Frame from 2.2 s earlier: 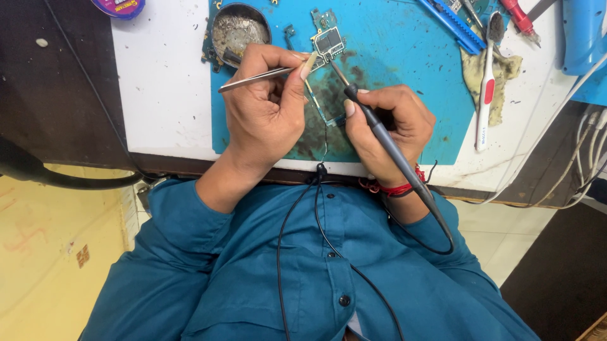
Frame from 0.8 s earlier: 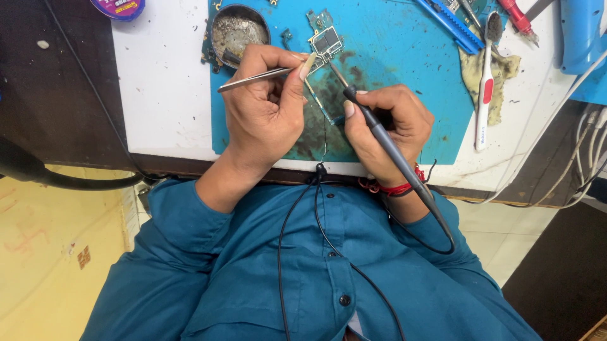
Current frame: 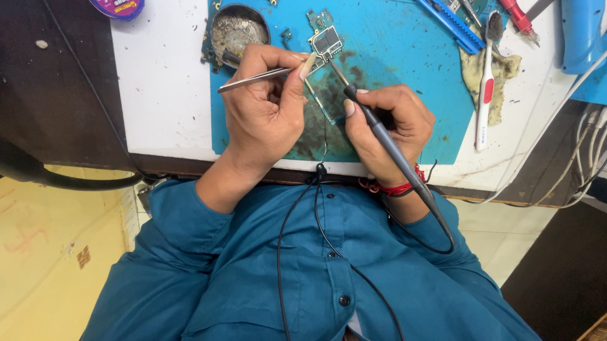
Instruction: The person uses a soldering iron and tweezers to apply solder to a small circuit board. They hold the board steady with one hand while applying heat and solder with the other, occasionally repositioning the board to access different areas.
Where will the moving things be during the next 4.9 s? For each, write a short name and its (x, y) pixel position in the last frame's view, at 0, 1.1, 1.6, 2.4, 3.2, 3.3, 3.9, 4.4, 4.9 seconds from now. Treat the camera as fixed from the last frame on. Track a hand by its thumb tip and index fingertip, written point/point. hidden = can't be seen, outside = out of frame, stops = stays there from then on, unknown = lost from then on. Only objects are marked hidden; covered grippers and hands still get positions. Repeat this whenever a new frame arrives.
small L-shaped circuit board: (321, 56) (322, 55) (322, 55) (322, 55) (322, 55) (322, 55) (323, 56) (322, 55) (344, 44)
left hand: (305, 64)/(296, 64) (306, 63)/(297, 63) (305, 64)/(297, 63) (305, 64)/(297, 64) (305, 63)/(297, 63) (305, 64)/(296, 64) (306, 65)/(297, 64) (305, 64)/(296, 60) (318, 62)/(308, 50)
right hand: (351, 102)/(362, 97) (352, 101)/(364, 96) (352, 102)/(364, 96) (352, 102)/(364, 96) (351, 102)/(362, 97) (351, 102)/(363, 97) (351, 104)/(364, 97) (363, 97)/(371, 83) (356, 106)/(363, 89)

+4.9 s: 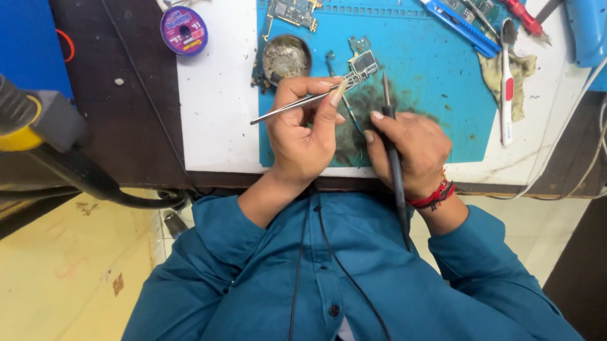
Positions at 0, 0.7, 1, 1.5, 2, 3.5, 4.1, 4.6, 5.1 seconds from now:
grey soldering iron: (393, 147) (431, 132) (402, 111) (432, 111) (434, 115) (430, 121) (446, 119) (445, 126) (443, 128)
metal tweezers: (299, 103) (298, 108) (287, 111) (297, 109) (300, 104) (308, 105) (305, 102) (310, 108) (309, 109)
small L-shaped circuit board: (357, 78) (366, 110) (363, 105) (352, 91) (354, 87) (352, 87) (361, 92) stops
left hand: (335, 94)/(326, 85) (332, 98)/(321, 93) (326, 101)/(313, 94) (331, 101)/(322, 93) (334, 97)/(327, 92) (339, 97)/(331, 93) (342, 96)/(333, 90) (344, 101)/(334, 96) (344, 101)/(335, 97)
right hand: (370, 130)/(376, 114) (391, 115)/(399, 94) (368, 115)/(378, 68) (399, 100)/(394, 69) (396, 105)/(405, 93) (389, 111)/(400, 102) (400, 111)/(407, 103) (399, 116)/(409, 107) (396, 118)/(406, 108)

